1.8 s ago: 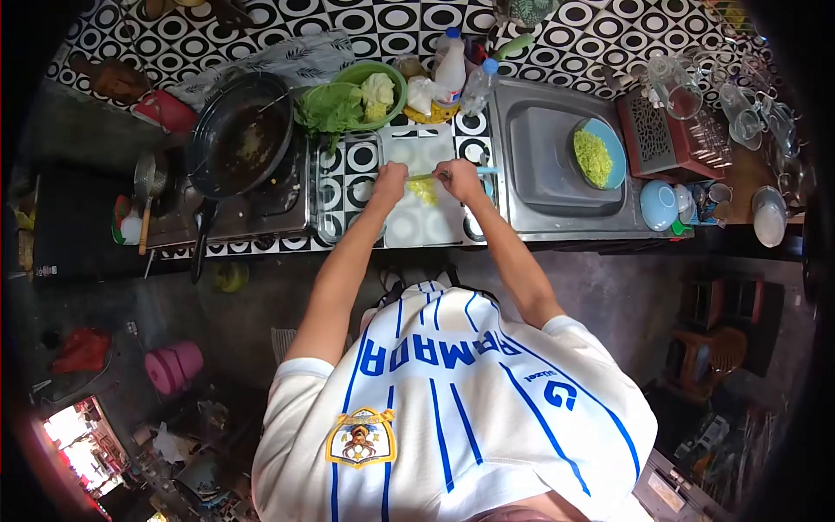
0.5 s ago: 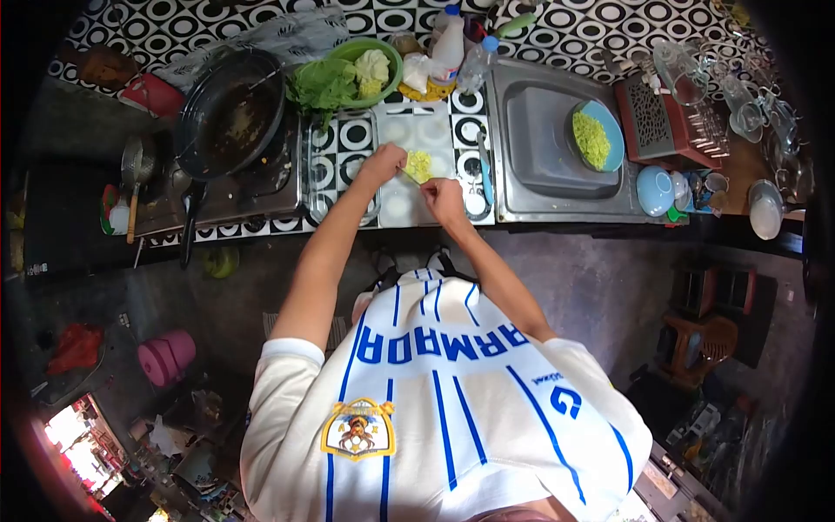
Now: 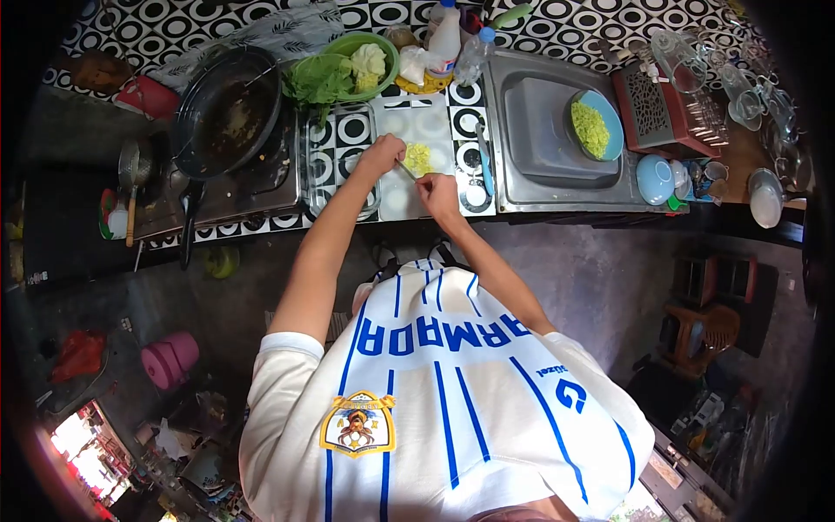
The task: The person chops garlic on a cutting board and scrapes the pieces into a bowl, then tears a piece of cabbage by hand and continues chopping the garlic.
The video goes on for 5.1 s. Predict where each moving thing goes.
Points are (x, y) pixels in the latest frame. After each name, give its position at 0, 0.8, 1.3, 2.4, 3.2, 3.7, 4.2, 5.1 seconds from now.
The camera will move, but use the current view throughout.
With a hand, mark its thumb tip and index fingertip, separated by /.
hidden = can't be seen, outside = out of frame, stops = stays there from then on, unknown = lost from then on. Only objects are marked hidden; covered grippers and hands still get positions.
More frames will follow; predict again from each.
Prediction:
cleaver with light blue handle: (414, 177) (432, 174) (433, 162) (427, 140) (430, 142) (430, 152) (421, 163) (458, 184)
left hand: (395, 164)/(399, 161) (403, 160)/(405, 159) (396, 157)/(401, 156) (397, 152)/(396, 149) (395, 155)/(398, 153) (399, 159)/(399, 154) (395, 162)/(398, 162) (423, 221)/(400, 190)
right hand: (422, 186)/(419, 182) (435, 178)/(435, 177) (436, 164)/(431, 161) (430, 140)/(425, 139) (432, 144)/(427, 140) (434, 155)/(432, 149) (430, 170)/(427, 168) (462, 178)/(467, 179)

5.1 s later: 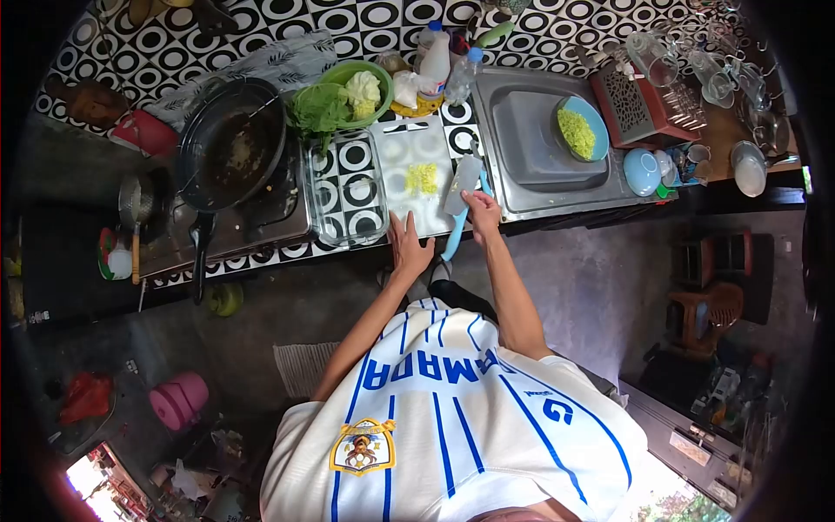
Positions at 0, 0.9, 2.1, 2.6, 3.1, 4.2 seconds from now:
cleaver with light blue handle: (461, 200) (487, 209) (518, 177) (579, 131) (590, 135) (589, 133)
white plastic cutting board: (416, 179) (431, 181) (514, 152) (552, 128) (548, 131) (538, 131)
small pile of chopped yellow-green pieces: (421, 177) (441, 179) (532, 155) (580, 122) stops
left hand: (431, 238)/(407, 211) (419, 229)/(404, 215) (503, 210)/(499, 186) (560, 179)/(552, 157) (548, 177)/(540, 156) (536, 181)/(526, 159)
right hand: (464, 193)/(469, 194) (490, 199)/(495, 202) (522, 195)/(519, 175) (584, 142)/(581, 140) (595, 137)/(593, 138) (589, 149)/(590, 140)

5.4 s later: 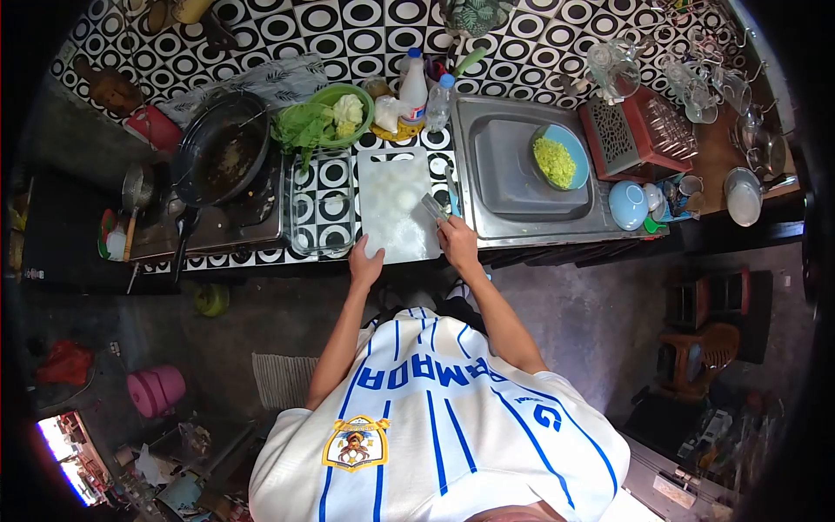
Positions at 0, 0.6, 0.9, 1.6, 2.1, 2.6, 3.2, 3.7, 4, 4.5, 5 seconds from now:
cleaver with light blue handle: (440, 217) (429, 203) (430, 202) (453, 195) (550, 184) (585, 171) (540, 184) (430, 193) (432, 186) (435, 178) (432, 191)
left hand: (382, 249)/(366, 235) (417, 204)/(416, 204) (404, 189)/(402, 188) (437, 199)/(431, 186) (515, 179)/(509, 166) (542, 168)/(534, 156) (488, 190)/(478, 180) (411, 204)/(399, 192) (425, 206)/(422, 183) (402, 225)/(403, 195) (394, 231)/(393, 195)
right hand: (439, 228)/(440, 223) (427, 223)/(428, 217) (441, 231)/(448, 221) (449, 220)/(448, 201) (538, 174)/(531, 162) (578, 150)/(565, 153) (544, 184)/(544, 174) (420, 232)/(419, 213) (427, 221)/(432, 202) (436, 210)/(444, 202) (409, 211)/(414, 196)

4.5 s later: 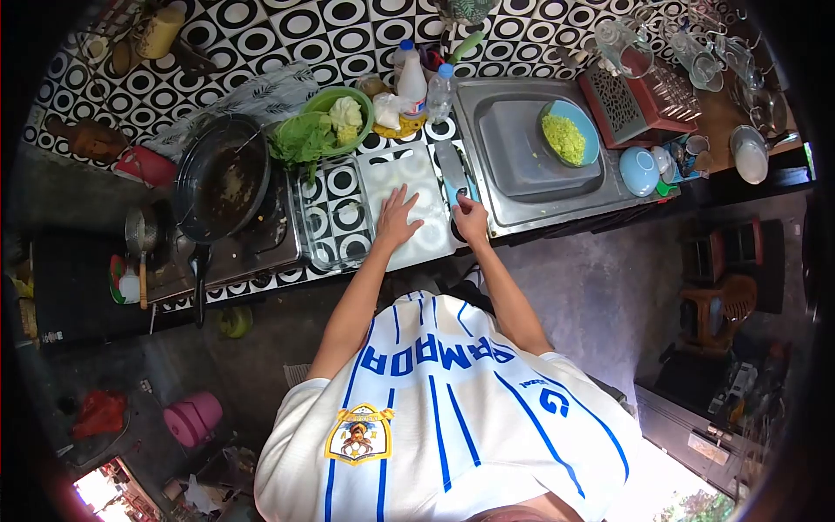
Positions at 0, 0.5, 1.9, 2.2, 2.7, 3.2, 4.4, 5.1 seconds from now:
pale yellow cabbage leaf: hidden hidden (353, 127) (398, 140) (449, 136) (454, 133) (441, 148) (452, 122)
smaller pale yellow cabbage leaf: hidden hidden (354, 134) (395, 141) (433, 143) (423, 146) (400, 159) (364, 173)
left hand: (422, 224)/(418, 194) (413, 231)/(408, 194) (331, 172)/(323, 157) (392, 156)/(388, 138) (445, 159)/(436, 140) (450, 155)/(434, 135) (420, 172)/(417, 163) (372, 183)/(369, 171)
right hand: (454, 204)/(460, 195) (427, 210)/(429, 194) (367, 130)/(364, 124) (412, 133)/(407, 131) (447, 147)/(451, 129) (462, 144)/(466, 123) (432, 159)/(430, 158) (444, 134)/(443, 132)

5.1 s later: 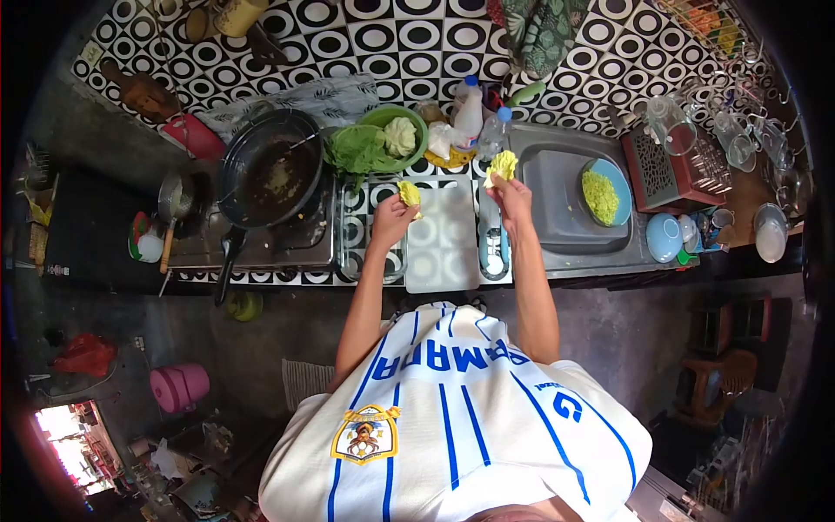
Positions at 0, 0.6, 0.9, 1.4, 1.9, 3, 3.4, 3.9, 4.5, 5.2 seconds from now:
slim knife with blue handle: (504, 243) (504, 243) (504, 243) (504, 243) (511, 224) (477, 255) (469, 238) (467, 240) (483, 235) (488, 236)
pale yellow cabbage leaf: (502, 166) (461, 188) (436, 207) (442, 225) (446, 232) (444, 233) (445, 231) (443, 233) (444, 232) (449, 244)
smaller pale yellow cabbage leaf: (408, 194) (396, 158) stops
left hand: (417, 207)/(416, 195) (418, 172)/(404, 155) (437, 209)/(432, 189) (443, 231)/(436, 210) (446, 253)/(455, 236) (452, 253)/(456, 229) (451, 253)/(456, 231) (452, 253)/(455, 231) (452, 256)/(454, 232) (445, 243)/(439, 226)
right hand: (493, 175)/(492, 173) (453, 200)/(453, 201) (439, 219)/(439, 219) (486, 245)/(492, 240) (504, 247)/(502, 240) (476, 279)/(473, 250) (472, 268)/(469, 237) (473, 269)/(470, 238) (483, 259)/(482, 230) (489, 263)/(489, 242)

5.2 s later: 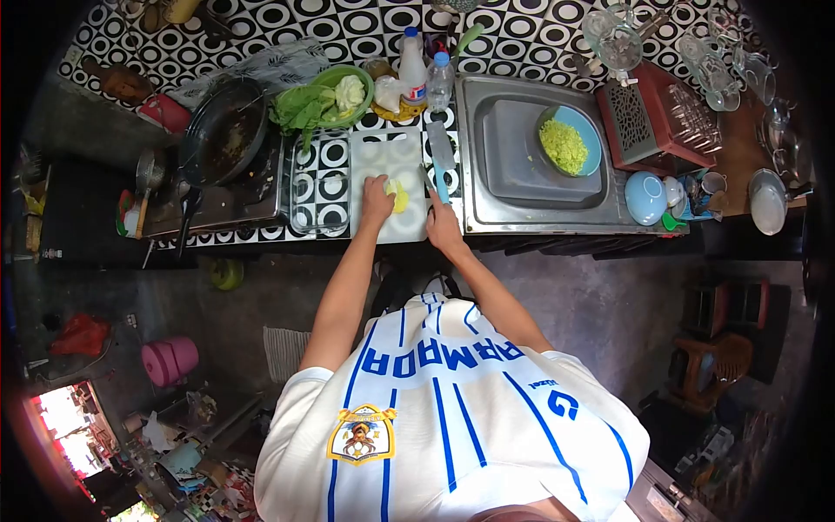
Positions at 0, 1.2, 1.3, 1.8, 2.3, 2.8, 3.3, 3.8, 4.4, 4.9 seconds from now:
slim knife with blue handle: (428, 183) (414, 193) stops
pale yellow cabbage leaf: (397, 196) (322, 193) (323, 196) (313, 203) (312, 208) (309, 191) (318, 184) (314, 182) (307, 184) (303, 187)
left hand: (392, 194)/(386, 178) (308, 211)/(302, 193) (307, 214)/(304, 196) (305, 218)/(304, 202) (306, 220)/(304, 203) (310, 197)/(306, 177) (308, 179)/(312, 171) (308, 179)/(309, 175) (311, 189)/(312, 179) (301, 180)/(304, 179)
right hand: (434, 213)/(434, 191) (330, 204)/(326, 199) (332, 206)/(330, 202) (326, 211)/(325, 207) (334, 219)/(329, 215) (324, 184)/(325, 180) (334, 176)/(338, 170) (322, 178)/(327, 175) (316, 177)/(319, 176) (318, 191)/(328, 185)

